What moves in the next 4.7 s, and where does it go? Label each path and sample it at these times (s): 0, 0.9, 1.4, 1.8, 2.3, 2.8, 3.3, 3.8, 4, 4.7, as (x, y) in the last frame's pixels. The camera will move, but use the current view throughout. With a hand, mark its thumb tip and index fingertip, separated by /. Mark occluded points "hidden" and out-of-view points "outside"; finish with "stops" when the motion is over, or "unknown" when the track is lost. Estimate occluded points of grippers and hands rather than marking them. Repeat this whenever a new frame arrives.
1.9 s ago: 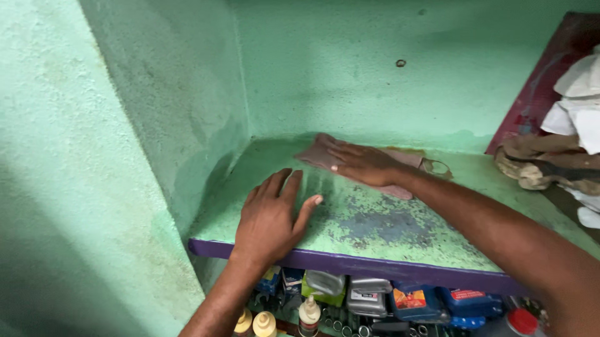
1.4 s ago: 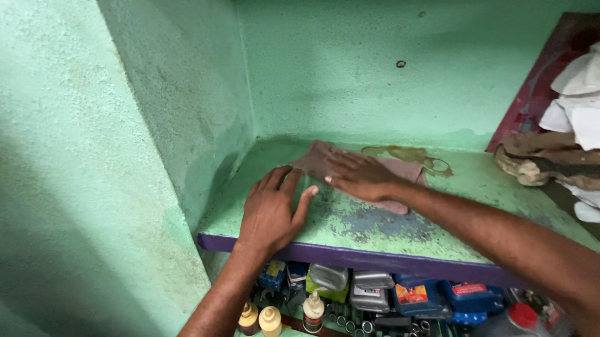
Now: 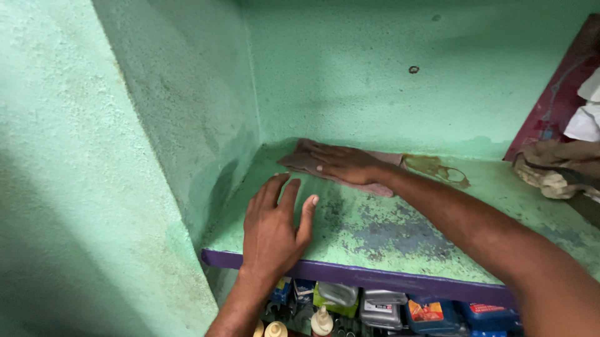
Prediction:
pink cloth: (343, 167) (350, 224) (322, 175) (309, 164) (304, 188) (314, 241) (316, 225) (301, 165) (303, 164) (371, 184)
left hand: (313, 201)/(296, 182) (273, 199)/(259, 179) (275, 200)/(248, 166) (270, 198)/(244, 167) (255, 191)/(245, 166) (235, 193)/(234, 175) (251, 194)/(241, 173) (278, 204)/(249, 169) (282, 207)/(249, 171) (288, 209)/(252, 175)
right hand: (320, 170)/(308, 150) (318, 240)/(307, 205) (283, 178)/(280, 155) (276, 175)/(265, 153) (258, 202)/(255, 170) (266, 262)/(256, 224) (269, 241)/(262, 206) (262, 170)/(257, 151) (268, 168)/(262, 144) (334, 187)/(330, 159)

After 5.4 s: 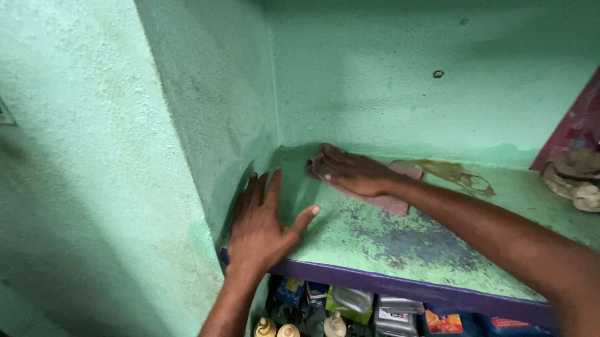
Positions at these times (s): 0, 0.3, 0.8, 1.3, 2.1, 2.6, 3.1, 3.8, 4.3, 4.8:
pink cloth: (365, 178) (328, 171) (322, 175) (317, 232) (377, 232) (346, 172) (396, 177) (378, 222) (423, 262) (417, 197)
left hand: (317, 211)/(273, 169) (321, 216)/(267, 165) (309, 201)/(264, 162) (259, 181)/(258, 168) (317, 202)/(298, 174) (339, 217)/(305, 181) (342, 227)/(310, 196) (328, 205)/(303, 176) (324, 205)/(295, 180) (379, 221)/(349, 185)
right hand: (327, 179)/(316, 160) (292, 170)/(287, 154) (278, 183)/(272, 163) (264, 252)/(248, 217) (341, 242)/(324, 208) (313, 177)/(303, 153) (361, 175)/(353, 154) (333, 227)/(329, 203) (397, 277)/(369, 241) (384, 198)/(371, 175)

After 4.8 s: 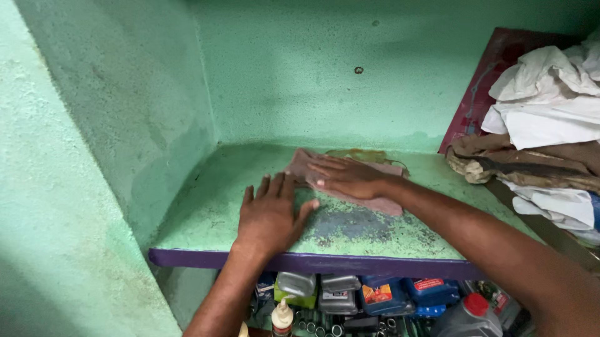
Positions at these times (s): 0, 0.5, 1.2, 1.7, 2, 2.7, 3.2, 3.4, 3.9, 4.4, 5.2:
pink cloth: (349, 180) (371, 168) (358, 200) (383, 238) (388, 216) (387, 174) (413, 190) (398, 213) (383, 197) (371, 178) (389, 211)
left hand: (312, 202)/(285, 173) (316, 210)/(290, 185) (298, 196)/(290, 171) (298, 199)/(268, 167) (297, 207)/(292, 195) (312, 193)/(320, 170) (316, 184)/(321, 169) (323, 183)/(321, 162) (310, 169)/(309, 155) (320, 158)/(322, 144) (402, 234)/(410, 203)
right hand: (319, 183)/(308, 164) (342, 165)/(336, 148) (313, 201)/(305, 180) (359, 253)/(335, 221) (366, 228)/(347, 199) (356, 168)/(358, 151) (376, 182)/(374, 167) (363, 215)/(351, 197) (354, 203)/(342, 179) (327, 175)/(319, 159) (477, 203)/(470, 186)

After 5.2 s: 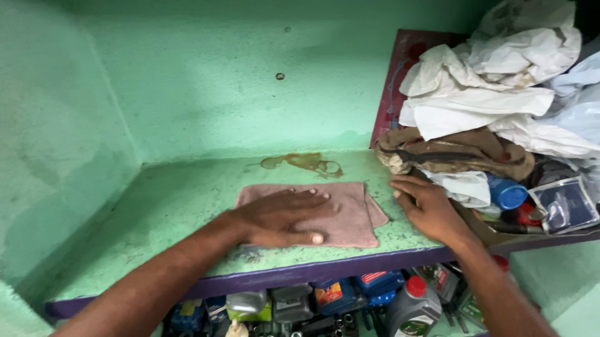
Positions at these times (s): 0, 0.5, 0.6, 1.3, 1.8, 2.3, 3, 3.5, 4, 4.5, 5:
pink cloth: (311, 214) (319, 184) (317, 175) (349, 189) (384, 206) (359, 166) (382, 187) (412, 233) (409, 230) (379, 193) (360, 170)
left hand: (320, 237)/(334, 202) (335, 205)/(340, 182) (334, 191)/(338, 171) (376, 201)/(375, 183) (427, 225)/(425, 211) (398, 167)/(391, 159) (429, 196)/(421, 178) (451, 266)/(444, 242) (408, 292)/(394, 223) (381, 220)/(368, 189) (362, 185)/(345, 164)
right hand: (396, 194)/(390, 178) (398, 197)/(397, 186) (401, 200)/(398, 190) (453, 181)/(443, 163) (511, 189)/(473, 166) (516, 193)/(469, 168) (535, 204)/(498, 164) (432, 221)/(424, 208) (423, 242)/(430, 217) (375, 206)/(380, 180) (353, 184)/(354, 158)

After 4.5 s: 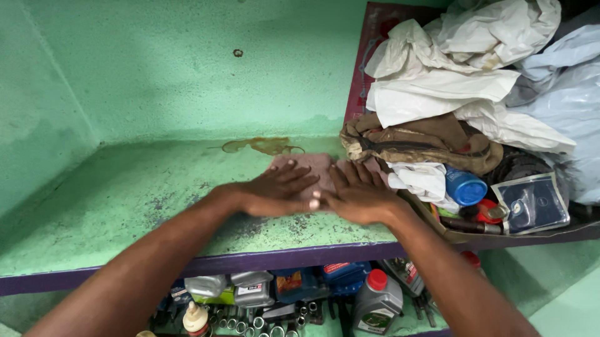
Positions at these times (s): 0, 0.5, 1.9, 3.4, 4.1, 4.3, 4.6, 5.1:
pink cloth: (326, 181) (313, 155) (283, 156) (217, 222) (223, 160) (226, 148) (226, 146) (210, 194)
left hand: (317, 209)/(318, 176) (308, 172)/(300, 149) (279, 173)/(279, 150) (183, 290)/(200, 217) (208, 176)/(210, 154) (211, 156)/(210, 141) (212, 155)/(210, 139) (176, 228)/(186, 186)
right hand: (320, 194)/(333, 166) (304, 170)/(312, 143) (291, 171)/(291, 146) (223, 238)/(225, 204) (225, 175)/(223, 154) (225, 161)/(222, 140) (223, 158)/(221, 137) (204, 211)/(209, 179)

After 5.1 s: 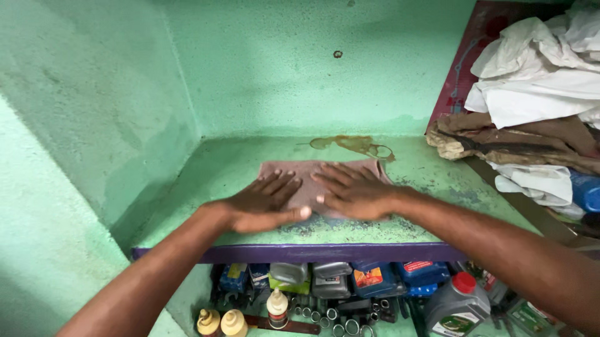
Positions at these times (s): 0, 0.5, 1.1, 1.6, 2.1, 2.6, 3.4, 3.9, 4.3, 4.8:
pink cloth: (323, 187) (307, 198) (281, 156) (252, 148) (244, 151) (238, 189) (241, 228) (234, 229) (240, 234) (314, 244)
left hand: (307, 216)/(298, 178) (236, 203)/(218, 164) (219, 188)/(177, 154) (218, 187)/(154, 154) (198, 193)/(145, 159) (176, 200)/(162, 161) (141, 195)/(146, 167) (160, 187)/(163, 163) (158, 182)/(155, 163) (199, 197)/(191, 174)
right hand: (318, 203)/(314, 174) (276, 218)/(258, 197) (252, 163)/(242, 146) (218, 154)/(213, 142) (205, 162)/(197, 151) (187, 210)/(175, 191) (209, 258)/(175, 238) (186, 268)/(175, 259) (211, 269)/(177, 256) (282, 278)/(254, 260)

